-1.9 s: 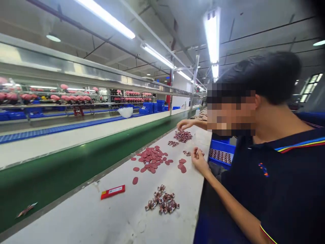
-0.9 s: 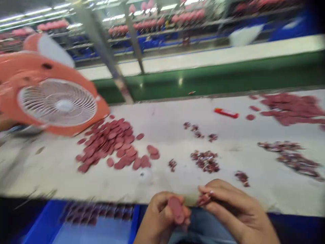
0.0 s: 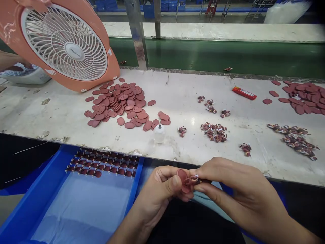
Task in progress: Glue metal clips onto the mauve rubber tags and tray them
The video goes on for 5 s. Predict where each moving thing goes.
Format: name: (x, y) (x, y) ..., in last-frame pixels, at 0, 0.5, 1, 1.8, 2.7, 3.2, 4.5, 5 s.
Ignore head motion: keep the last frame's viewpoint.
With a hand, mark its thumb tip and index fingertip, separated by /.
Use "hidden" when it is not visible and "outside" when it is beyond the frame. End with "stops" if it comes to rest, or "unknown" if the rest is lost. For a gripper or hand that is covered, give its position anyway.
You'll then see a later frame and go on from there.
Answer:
mauve oval rubber tag: (183, 181) (183, 180) (181, 179) (177, 178) (158, 176) (160, 176) (101, 178) (103, 177)
small brown and silver clip: (193, 180) (191, 182) (188, 188) (183, 187) (164, 177) (165, 180) (95, 180) (97, 179)
left hand: (182, 176)/(189, 189) (183, 174)/(193, 180) (183, 176)/(190, 192) (180, 175)/(187, 190) (151, 170)/(168, 172) (153, 173)/(167, 182) (98, 179)/(98, 179) (101, 178)/(99, 178)
right hand: (200, 183)/(189, 177) (201, 185)/(188, 182) (199, 189)/(187, 190) (192, 190)/(183, 189) (178, 175)/(168, 167) (174, 184)/(161, 172) unknown

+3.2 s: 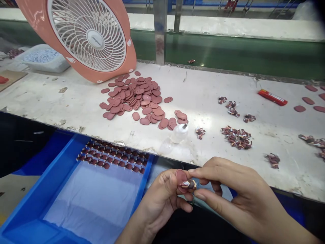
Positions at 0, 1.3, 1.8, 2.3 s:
mauve oval rubber tag: (182, 179) (110, 170) stops
small brown and silver clip: (189, 184) (105, 172) stops
left hand: (176, 175)/(188, 186) (108, 170)/(107, 171) (109, 169)/(107, 170) (108, 167)/(105, 167)

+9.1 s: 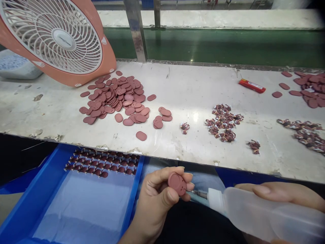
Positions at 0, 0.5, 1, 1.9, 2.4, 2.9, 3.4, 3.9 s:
translucent glue bottle with needle tip: hidden hidden (264, 207) (188, 140) (184, 139) stops
mauve oval rubber tag: (177, 184) (177, 184) (177, 184) hidden hidden (182, 178) (195, 206) (189, 202)
small brown and silver clip: (253, 146) (253, 146) (253, 146) (253, 146) (288, 142) (270, 169) hidden (206, 221)

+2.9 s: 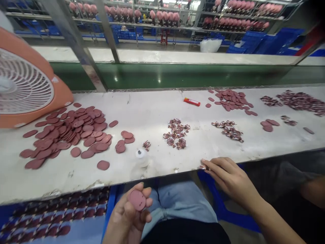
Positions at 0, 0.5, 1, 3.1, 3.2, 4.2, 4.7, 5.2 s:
mauve oval rubber tag: (137, 200) (147, 224) (144, 223) (127, 240) (129, 235) (134, 220) (127, 220) (113, 209)
small brown and silver clip: (203, 167) (167, 211) (155, 214) outside outside (145, 217) (139, 218) (115, 219)
left hand: (138, 196)/(141, 186) (144, 216)/(155, 222) (139, 215)/(151, 220) outside/(137, 229) outside/(140, 224) (128, 216)/(142, 215) (109, 220)/(141, 202) (112, 225)/(111, 227)
right hand: (210, 171)/(201, 162) (165, 217)/(146, 215) (154, 221)/(141, 222) unknown

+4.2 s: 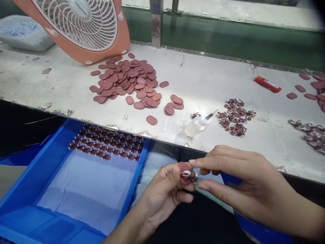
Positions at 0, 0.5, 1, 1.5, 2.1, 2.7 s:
mauve oval rubber tag: (184, 173) (179, 170) (160, 155) (112, 162) (112, 160) hidden
small brown and silver clip: (190, 176) (184, 173) (154, 164) (105, 165) (106, 162) hidden
left hand: (181, 167)/(191, 173) (167, 162)/(189, 162) (161, 167)/(156, 168) (111, 162)/(109, 163) (111, 159)/(108, 161) (158, 142)/(162, 128)
right hand: (202, 182)/(191, 168) (189, 174)/(181, 171) (162, 170)/(158, 165) (171, 183)/(167, 183) (177, 176)/(171, 175) (187, 133)/(195, 118)

